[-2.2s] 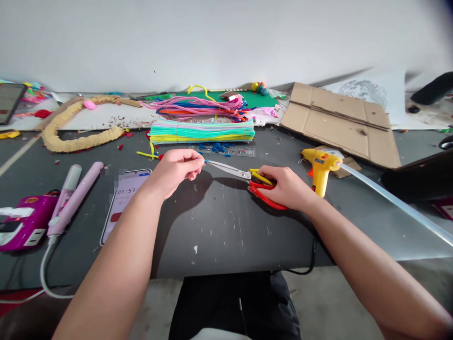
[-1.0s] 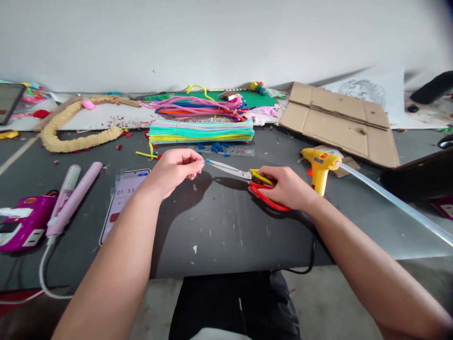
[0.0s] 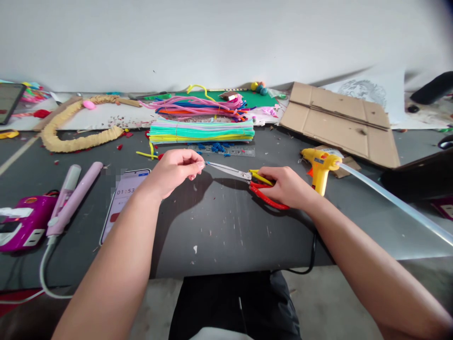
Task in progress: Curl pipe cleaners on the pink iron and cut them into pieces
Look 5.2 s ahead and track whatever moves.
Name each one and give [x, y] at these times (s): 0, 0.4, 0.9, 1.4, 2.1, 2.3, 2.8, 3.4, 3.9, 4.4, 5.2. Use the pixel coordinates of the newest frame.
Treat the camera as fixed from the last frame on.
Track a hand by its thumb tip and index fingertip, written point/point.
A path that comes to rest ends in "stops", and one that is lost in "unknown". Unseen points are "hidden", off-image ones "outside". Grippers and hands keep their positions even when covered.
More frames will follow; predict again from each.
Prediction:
small blue pipe cleaner piece: [207, 162] [201, 154] [207, 157] [210, 160] [195, 147] [197, 148] [203, 155] stops
left hand: [206, 167]/[203, 168] [202, 158]/[198, 161] [209, 156]/[206, 163] [208, 160]/[208, 166] [195, 147]/[196, 157] [197, 148]/[196, 159] [202, 156]/[196, 167] [204, 159]/[198, 169] [203, 160]/[199, 168] [202, 159]/[197, 169] [202, 157]/[199, 165]

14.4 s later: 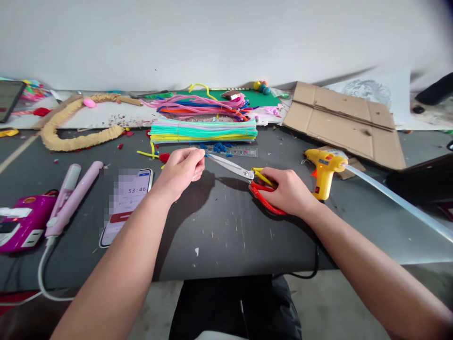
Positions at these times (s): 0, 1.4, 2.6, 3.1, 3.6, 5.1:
scissors with red and yellow handles: [252, 175] [251, 176] [256, 171] [259, 165] [265, 152] [257, 165]
small blue pipe cleaner piece: [207, 155] [208, 156] [207, 154] [212, 154] [246, 176] [214, 154]
left hand: [207, 154]/[198, 168] [209, 155]/[199, 168] [208, 151]/[199, 167] [212, 151]/[204, 169] [249, 173]/[239, 191] [215, 151]/[214, 156]
right hand: [256, 189]/[271, 188] [256, 190]/[274, 190] [254, 186]/[274, 185] [251, 182]/[270, 182] [251, 177]/[260, 174] [250, 183]/[271, 183]

